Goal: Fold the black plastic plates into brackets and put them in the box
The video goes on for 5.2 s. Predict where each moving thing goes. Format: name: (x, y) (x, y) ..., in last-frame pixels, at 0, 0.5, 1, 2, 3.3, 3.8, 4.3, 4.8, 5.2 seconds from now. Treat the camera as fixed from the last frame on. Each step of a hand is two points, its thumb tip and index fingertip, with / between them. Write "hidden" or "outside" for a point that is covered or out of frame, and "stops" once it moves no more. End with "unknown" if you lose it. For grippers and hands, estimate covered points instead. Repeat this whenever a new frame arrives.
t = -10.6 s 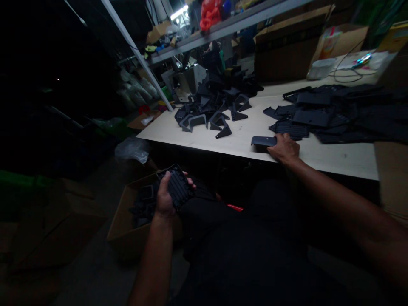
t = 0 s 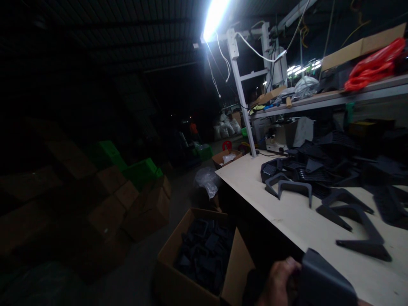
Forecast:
black ribbed plastic bracket: (312, 270) (312, 284) (344, 293) outside outside outside outside outside outside
black plastic keyhole plate: (328, 285) (324, 298) outside outside outside hidden outside outside outside
left hand: (288, 258)/(304, 273) (299, 256)/(313, 264) unknown

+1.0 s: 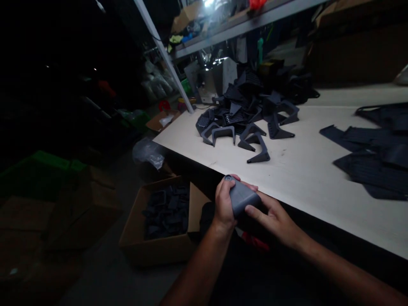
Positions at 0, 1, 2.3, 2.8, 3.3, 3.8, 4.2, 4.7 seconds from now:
black ribbed plastic bracket: (241, 196) (313, 165) (293, 213) (333, 206) (276, 217) (260, 210) (253, 207) (244, 200)
black plastic keyhole plate: (249, 207) (335, 177) (323, 214) (348, 228) (285, 230) (267, 223) (259, 218) (258, 216)
right hand: (245, 206)/(238, 188) (360, 170)/(336, 174) (322, 196)/(315, 184) unknown

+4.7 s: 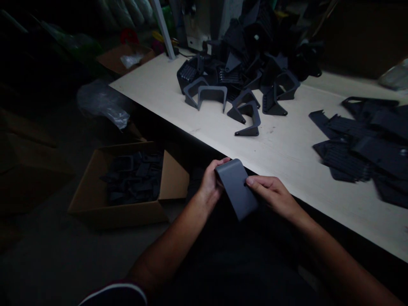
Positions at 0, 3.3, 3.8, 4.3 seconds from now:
black ribbed plastic bracket: (272, 103) (272, 103) (262, 115) (243, 124)
right hand: (246, 180)/(245, 193) (260, 123)/(263, 105) (271, 118)/(267, 112) (267, 143)/(260, 134)

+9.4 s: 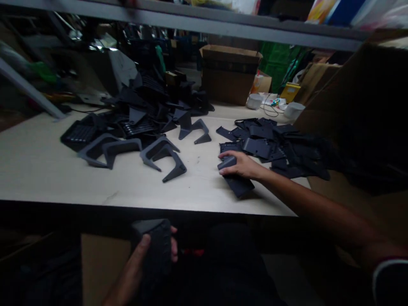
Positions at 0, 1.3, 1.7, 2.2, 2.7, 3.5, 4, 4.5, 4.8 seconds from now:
black ribbed plastic bracket: (154, 247) (145, 220) (142, 221) (147, 229) (158, 237) (145, 247) (118, 231) (158, 212) (153, 230)
black plastic keyhole plate: (236, 178) (161, 224) (160, 228) (163, 247) (171, 242) (171, 245) (143, 208) (156, 243) (159, 248)
left hand: (151, 232)/(170, 231) (130, 211)/(163, 199) (131, 214)/(159, 201) (127, 207)/(152, 200) (149, 206)/(161, 212) (148, 217)/(145, 242) (117, 221)/(122, 225) (118, 221)/(147, 216) (153, 213)/(161, 209)
right hand: (220, 173)/(219, 159) (159, 244)/(154, 217) (161, 248)/(156, 219) (154, 239)/(154, 234) (160, 249)/(168, 242) (161, 221)/(177, 230) (176, 181)/(182, 188) (159, 250)/(158, 248) (160, 256)/(157, 252)

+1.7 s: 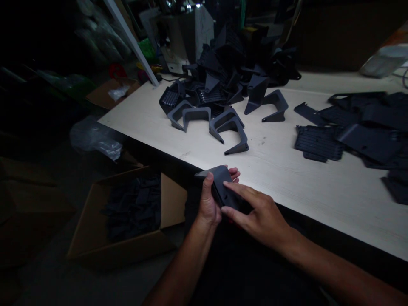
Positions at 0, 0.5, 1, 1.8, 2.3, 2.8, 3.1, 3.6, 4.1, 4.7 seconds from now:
black ribbed plastic bracket: (214, 180) (221, 189) (228, 200) (218, 202) (199, 181) (231, 178) (225, 192) (229, 192) (254, 194) (336, 173)
black plastic keyhole plate: (228, 192) (233, 210) (240, 210) (240, 212) (217, 170) (227, 204) (229, 209) (235, 213) (261, 217) (348, 196)
left hand: (208, 171)/(227, 168) (207, 164)/(224, 166) (225, 170)/(231, 179) (223, 179)/(216, 198) (200, 173)/(200, 177) (201, 173)/(219, 178) (226, 177)/(231, 177) (225, 177)/(230, 177) (254, 176)/(257, 177) (335, 154)/(339, 154)
right hand: (228, 209)/(225, 184) (229, 201)/(224, 195) (231, 210)/(234, 207) (236, 188)/(244, 201) (257, 154)/(255, 164) (233, 212)/(228, 208) (233, 217)/(227, 211) (233, 214)/(228, 202) (256, 219)/(248, 198) (344, 197)/(321, 167)

